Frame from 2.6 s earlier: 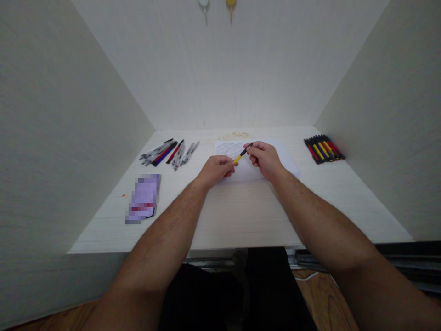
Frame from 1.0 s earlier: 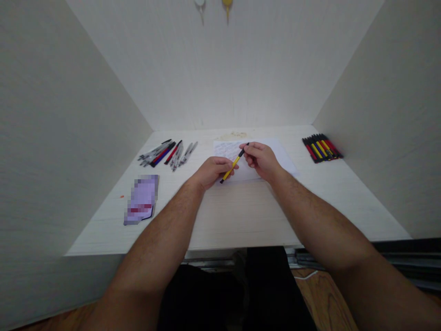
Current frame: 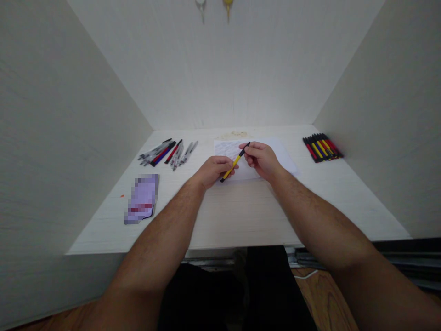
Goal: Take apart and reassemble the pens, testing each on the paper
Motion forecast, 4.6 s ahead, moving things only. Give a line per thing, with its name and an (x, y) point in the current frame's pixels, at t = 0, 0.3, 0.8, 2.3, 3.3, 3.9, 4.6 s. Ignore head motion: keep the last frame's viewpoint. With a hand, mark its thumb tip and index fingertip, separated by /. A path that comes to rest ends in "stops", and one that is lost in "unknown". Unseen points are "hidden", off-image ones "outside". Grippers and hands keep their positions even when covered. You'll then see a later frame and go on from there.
yellow pen: (234, 165) (235, 164) (234, 164) (235, 163) (246, 149) (245, 149) (253, 151)
black pen grip section: (245, 150) (244, 150) (244, 150) (245, 150) (260, 137) stops
left hand: (236, 166)/(236, 169) (237, 169)/(235, 168) (236, 165)/(237, 169) (236, 166)/(235, 169) (233, 164)/(236, 156) (234, 164)/(235, 157) (220, 162)/(223, 155)
right hand: (243, 148)/(241, 148) (241, 147)/(250, 154) (242, 146)/(240, 148) (241, 147)/(249, 153) (254, 135)/(253, 140) (252, 136)/(252, 141) (255, 139)/(260, 132)

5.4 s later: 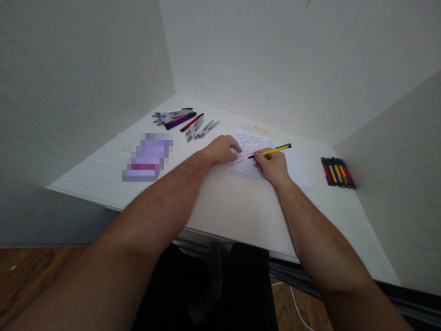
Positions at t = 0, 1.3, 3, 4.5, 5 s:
black pen grip section: (254, 156) (255, 157) (256, 156) (257, 153) (269, 144)
right hand: (255, 153)/(254, 156) (257, 154)/(255, 156) (258, 154)/(255, 155) (261, 152)/(258, 153) (270, 148)/(266, 140)

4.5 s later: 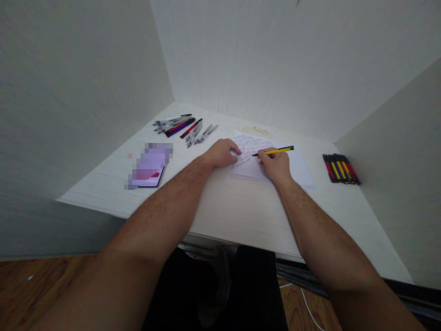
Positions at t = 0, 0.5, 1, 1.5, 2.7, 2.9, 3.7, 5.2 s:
yellow pen: (275, 151) (268, 155) (271, 149) (276, 146) (276, 146) (275, 146) (277, 142) (330, 149)
black pen grip section: (257, 154) (269, 144) (285, 139) (290, 139) (292, 139) (292, 138) (290, 132) (326, 135)
left hand: (235, 160)/(239, 155) (235, 156)/(239, 154) (253, 157)/(252, 157) (251, 162)/(251, 160) (250, 159)/(248, 158) (250, 160)/(248, 159) (253, 162)/(248, 159) (240, 152)/(238, 152)
right hand: (261, 153)/(258, 154) (269, 149)/(265, 141) (274, 142)/(285, 141) (280, 140)/(281, 141) (281, 137)/(282, 142) (281, 138)/(281, 142) (259, 151)/(259, 151) (326, 162)/(324, 163)

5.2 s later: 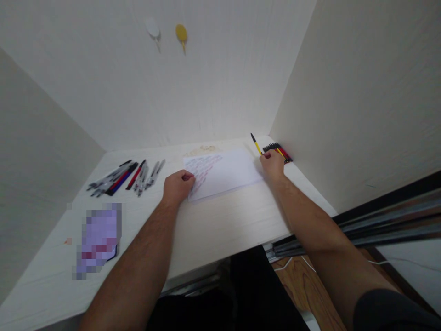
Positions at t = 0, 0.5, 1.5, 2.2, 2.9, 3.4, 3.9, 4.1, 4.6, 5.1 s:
yellow pen: (259, 149) (279, 154) (280, 155) (278, 154) (275, 158) stops
black pen grip section: (254, 139) (275, 147) (276, 147) (274, 147) (269, 150) stops
left hand: (194, 179)/(193, 178) (194, 179)/(193, 178) (194, 178)/(193, 178) (194, 180)/(193, 179) (191, 183)/(194, 181) (155, 176)/(143, 176) (156, 176)/(140, 180) (154, 175)/(142, 181) (153, 177)/(145, 180) (153, 177)/(146, 180)
right hand: (264, 157)/(263, 158) (281, 161)/(281, 161) (280, 160)/(281, 160) (280, 159)/(281, 160) (224, 168)/(225, 170) (223, 168)/(223, 170) stops

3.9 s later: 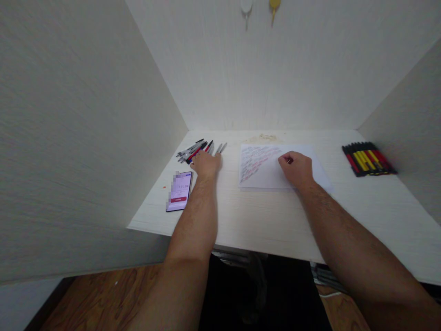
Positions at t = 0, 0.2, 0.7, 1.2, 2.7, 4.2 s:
red pen with black grip: (207, 148) (207, 149) (207, 149) (207, 150) (268, 161) (270, 165)
left hand: (219, 154)/(207, 154) (217, 152)/(209, 155) (217, 154)/(210, 155) (216, 154)/(211, 156) (262, 170)/(261, 159) (263, 171)/(265, 172)
right hand: (282, 159)/(281, 162) (283, 159)/(282, 161) (281, 159)/(280, 162) (281, 159)/(280, 162) (279, 151)/(280, 155) (280, 146)/(283, 157)

